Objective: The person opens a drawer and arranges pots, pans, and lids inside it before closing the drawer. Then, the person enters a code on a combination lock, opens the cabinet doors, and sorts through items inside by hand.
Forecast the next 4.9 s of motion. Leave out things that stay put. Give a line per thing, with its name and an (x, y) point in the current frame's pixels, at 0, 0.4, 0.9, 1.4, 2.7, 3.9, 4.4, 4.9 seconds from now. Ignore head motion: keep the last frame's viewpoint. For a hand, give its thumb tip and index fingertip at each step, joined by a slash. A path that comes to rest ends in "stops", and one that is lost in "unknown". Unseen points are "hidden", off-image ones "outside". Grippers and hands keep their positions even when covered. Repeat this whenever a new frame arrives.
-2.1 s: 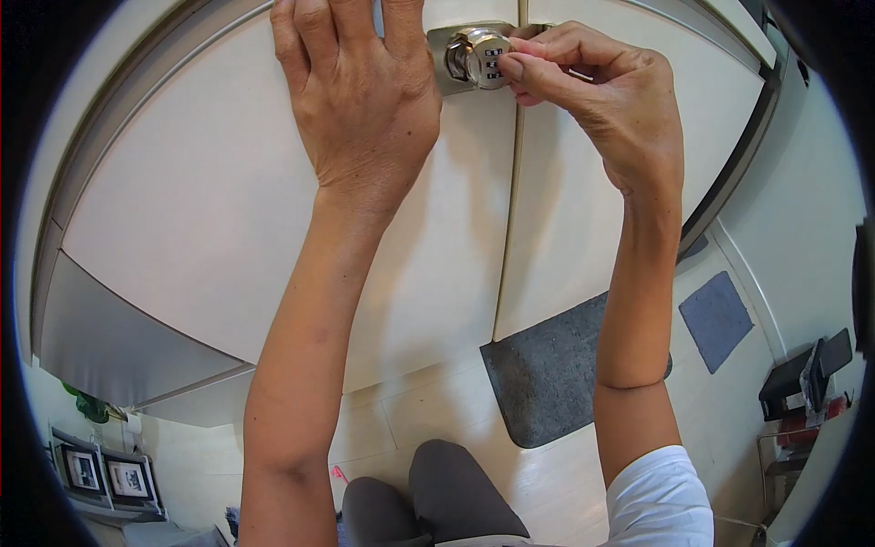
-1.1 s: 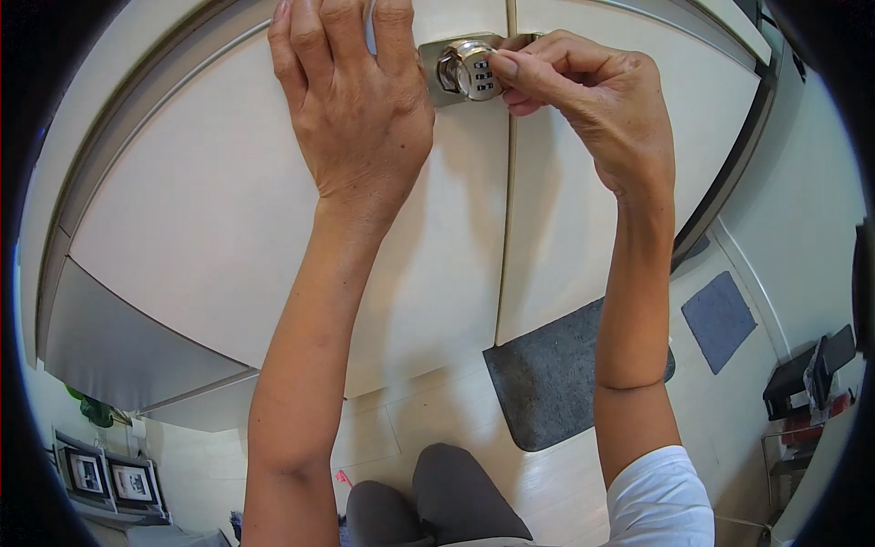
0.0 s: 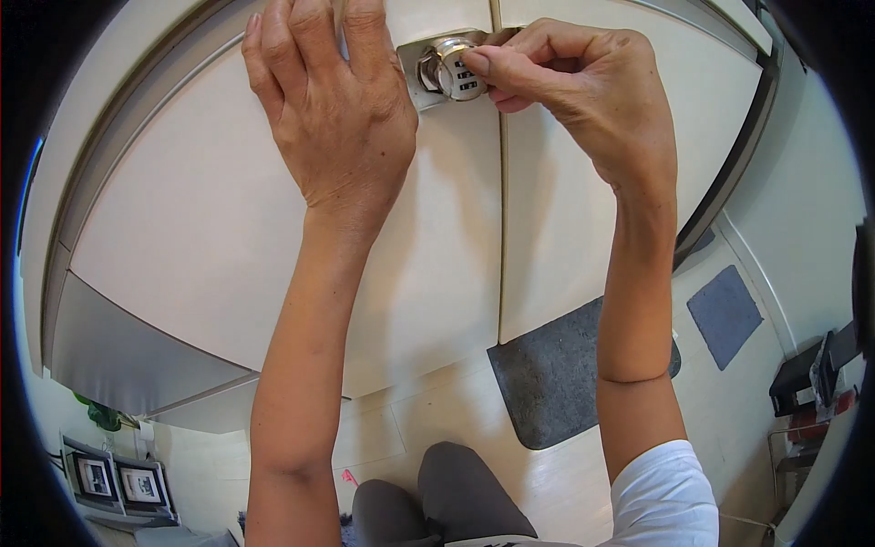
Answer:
white cabinet door with combination lock: (294, 219) (294, 219) (294, 219) (294, 219) (289, 268) (319, 483) (272, 516) (194, 474)
white cabinet door with latch plate: (599, 182) (599, 182) (599, 182) (599, 182) (599, 182) (621, 190) (637, 230) (690, 258)
silver combination lock: (457, 70) (455, 70) (457, 71) (454, 64) (484, 76) hidden hidden hidden
left hand: (361, 27)/outside (376, 25)/outside (367, 29)/outside (388, 34)/outside outside unknown
right hand: (477, 53)/(489, 68) (478, 51)/(489, 63) (484, 52)/(488, 63) (460, 73)/(482, 69) (531, 138)/(592, 14) (478, 24)/outside (737, 265)/(782, 96) unknown

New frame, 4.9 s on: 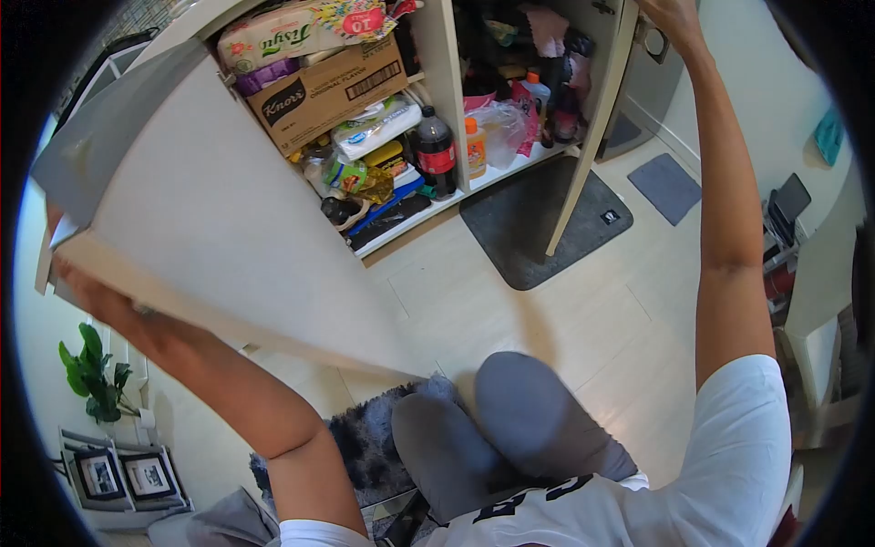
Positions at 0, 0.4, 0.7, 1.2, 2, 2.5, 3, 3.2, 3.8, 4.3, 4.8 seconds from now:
white cabinet door with combination lock: (232, 239) (218, 262) (235, 265) (252, 268) stops
white cabinet door with latch plate: (602, 109) (644, 125) (678, 128) (683, 147) stops
long flat white packet: hidden hidden (464, 75) (464, 75) (463, 65) (507, 61) (492, 137) (491, 137) (495, 159) stops
black roll: hidden hidden hidden (471, 86) (471, 86) (471, 86) (469, 84) (470, 82) (545, 216) hidden hidden
beige ribbed pack: hidden hidden hidden hidden hidden (471, 54) (471, 54) (471, 54) (471, 54) (463, 79) (459, 83)
left hand: (70, 216)/(76, 161) (37, 341)/(35, 286) (63, 364)/(44, 329) (59, 232)/(33, 270) (501, 104)/(506, 98) (496, 101)/(490, 88) (502, 130)/(500, 132) (500, 132)/(498, 135) (503, 153)/(501, 155) stops
right hand: outside (715, 27)/(715, 8) (769, 74)/(769, 61) (791, 95)/(791, 82) (460, 76)/(456, 70) (505, 61)/(503, 57) (473, 82)/(477, 79) (468, 87)/(480, 77) (545, 197)/(551, 189) (444, 97)/(450, 96) (455, 103)/(465, 82)

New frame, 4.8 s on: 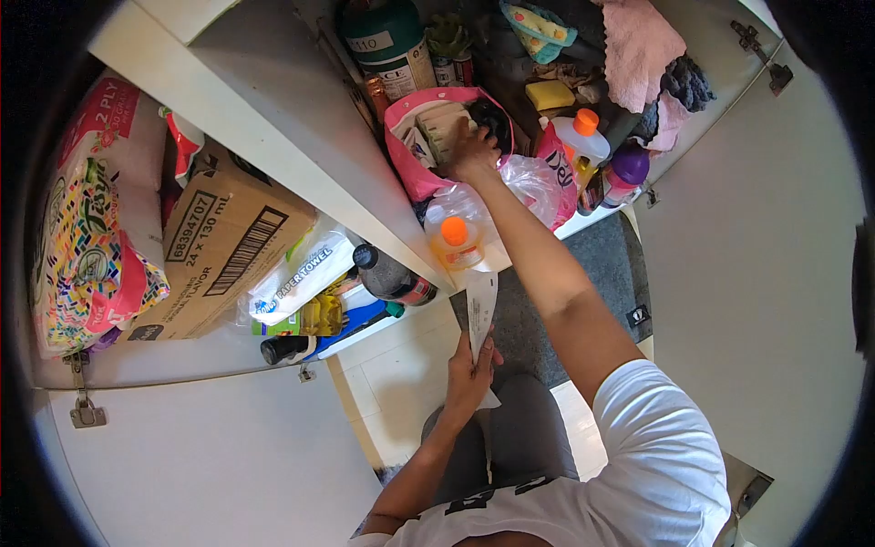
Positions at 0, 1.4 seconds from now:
right hand: (440, 160)/(462, 116) (489, 133)/(490, 126)

